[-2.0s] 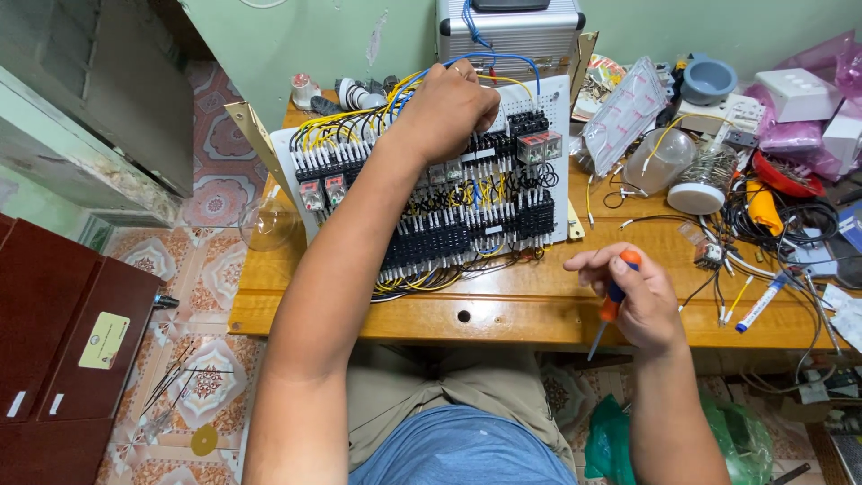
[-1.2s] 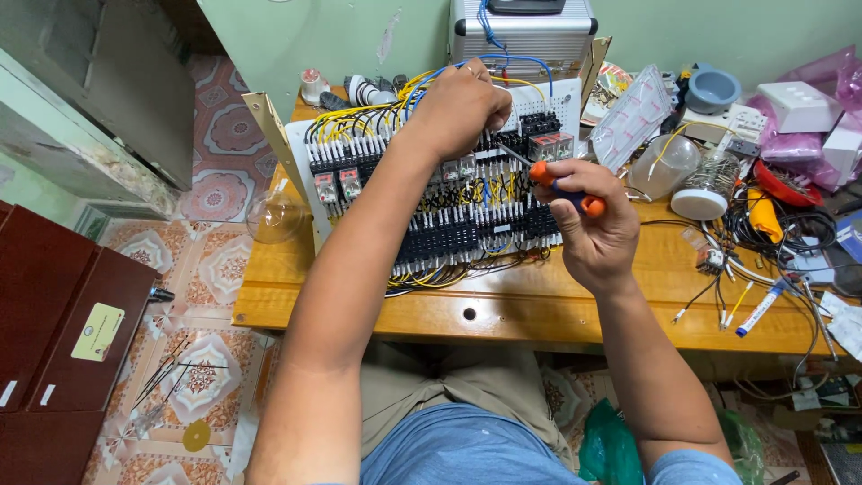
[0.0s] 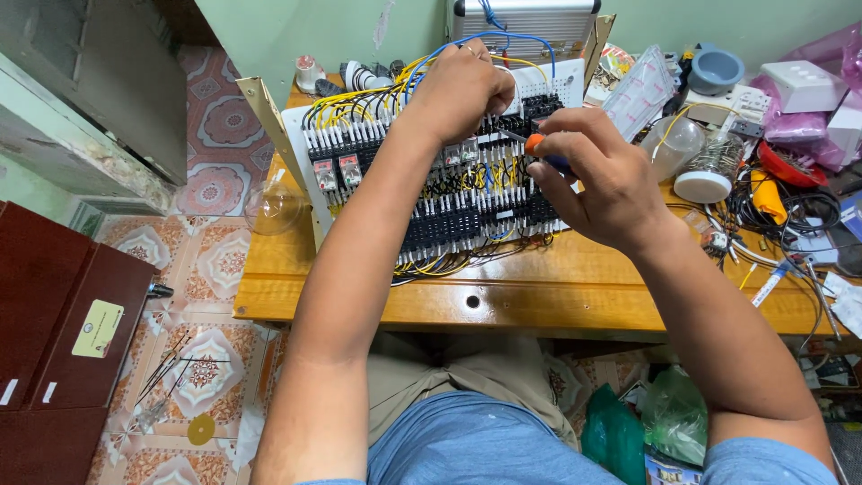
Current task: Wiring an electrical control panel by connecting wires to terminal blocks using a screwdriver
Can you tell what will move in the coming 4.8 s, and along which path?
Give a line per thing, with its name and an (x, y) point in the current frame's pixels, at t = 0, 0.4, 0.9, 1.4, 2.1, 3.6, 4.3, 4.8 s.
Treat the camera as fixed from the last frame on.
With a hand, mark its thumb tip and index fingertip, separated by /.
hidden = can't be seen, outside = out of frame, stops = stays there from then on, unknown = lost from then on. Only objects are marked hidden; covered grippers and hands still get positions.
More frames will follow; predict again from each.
orange and blue screwdriver: (541, 147) (537, 146) (538, 148) (535, 148) (534, 145) (525, 147) (532, 148) (615, 228)
left hand: (481, 108)/(494, 113) (473, 107)/(490, 113) (479, 110)/(491, 113) (478, 108)/(493, 113) (483, 111)/(498, 116) (483, 109)/(498, 116) (488, 108)/(499, 113) (464, 75)/(489, 72)
right hand: (537, 166)/(540, 145) (530, 166)/(539, 151) (534, 162)/(541, 146) (531, 159)/(540, 143) (529, 160)/(542, 138) (529, 162)/(528, 126) (529, 152)/(548, 141) (645, 218)/(641, 221)

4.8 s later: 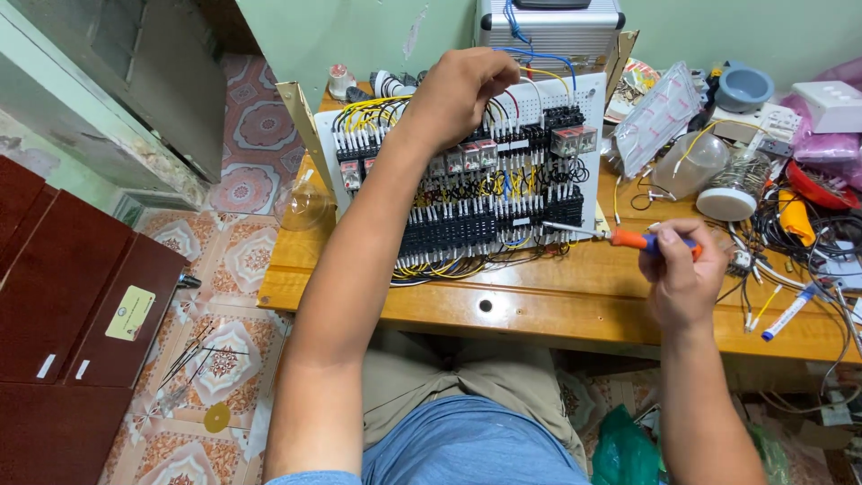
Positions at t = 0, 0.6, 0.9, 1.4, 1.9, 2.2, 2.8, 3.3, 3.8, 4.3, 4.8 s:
orange and blue screwdriver: (632, 240) (625, 277) (624, 278) (626, 285) (838, 317) (805, 290) (807, 290) (803, 306) (634, 287) (628, 290) (577, 300)
short yellow wire with white ends: (764, 306) (764, 306) (764, 306) (764, 306) (764, 306) (764, 306) (775, 298) (760, 291) (591, 275) (557, 281) (502, 238)
left hand: (487, 86)/(512, 83) (507, 91)/(510, 80) (511, 85)/(524, 77) (503, 91)/(517, 82) (513, 95)/(514, 81) (519, 94)/(520, 78) (515, 70)/(522, 63) (529, 79)/(538, 71) (571, 285)/(584, 273) (533, 294)/(547, 285) (514, 257)/(520, 246)
right hand: (663, 231)/(659, 234) (654, 273)/(648, 276) (654, 273)/(647, 276) (658, 280)/(650, 278) (809, 291)/(809, 292) (777, 297)/(803, 284) (778, 300)/(797, 292) (758, 289)/(761, 263) (589, 278)/(597, 264) (585, 272)/(590, 257) (533, 287)/(535, 279)

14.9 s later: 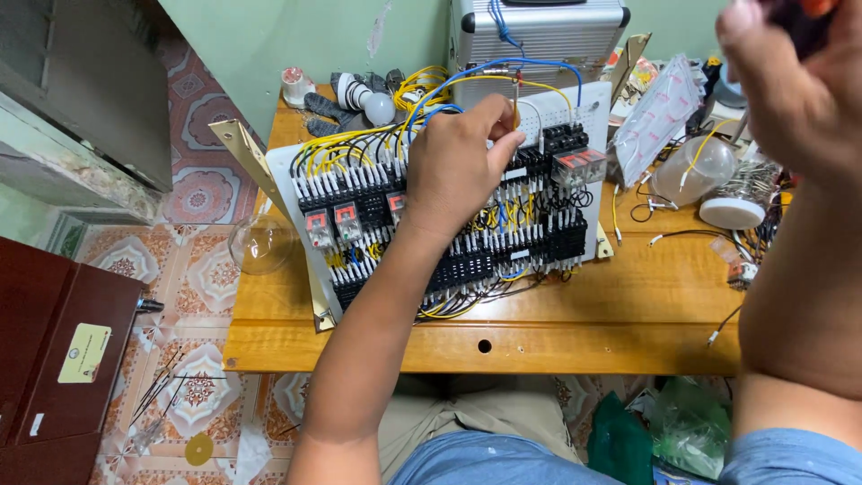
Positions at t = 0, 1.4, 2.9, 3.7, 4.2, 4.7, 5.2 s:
orange and blue screwdriver: (801, 20) (576, 211) (583, 211) (574, 208) (578, 208) (565, 206) (563, 205)
short yellow wire with white ends: (516, 110) (526, 96) (526, 97) stops
left hand: (520, 139)/(505, 131) (522, 127)/(520, 98) (521, 130)/(520, 105) (519, 129)/(521, 108) stops
right hand: (739, 41)/(743, 19) (575, 227)/(580, 213) (586, 229)/(585, 225) (572, 231)/(578, 221) (591, 233)/(576, 219) (575, 233)/(577, 213) (573, 227)/(577, 210)

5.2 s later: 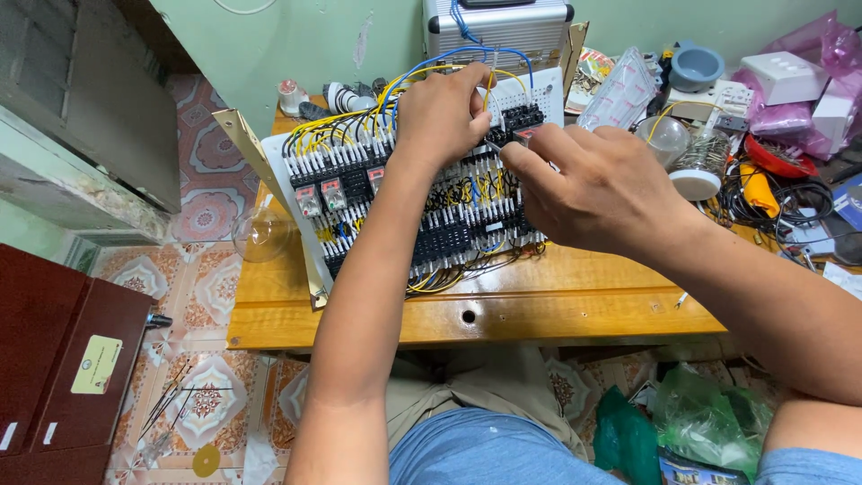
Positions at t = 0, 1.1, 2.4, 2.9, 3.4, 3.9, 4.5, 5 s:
orange and blue screwdriver: (509, 155) (521, 159) hidden hidden hidden (569, 101) (563, 99) (551, 116)
short yellow wire with white ends: (490, 79) (492, 82) (497, 82) (502, 85) (519, 92) (514, 96) (513, 95) (514, 105)
left hand: (479, 116)/(486, 93) (483, 115)/(489, 93) (492, 114)/(494, 57) (497, 120)/(500, 60) (496, 115)/(518, 74) (474, 121)/(512, 87) (494, 107)/(507, 89) (503, 107)/(510, 104)
right hand: (520, 174)/(520, 157) (517, 180)/(517, 135) unknown

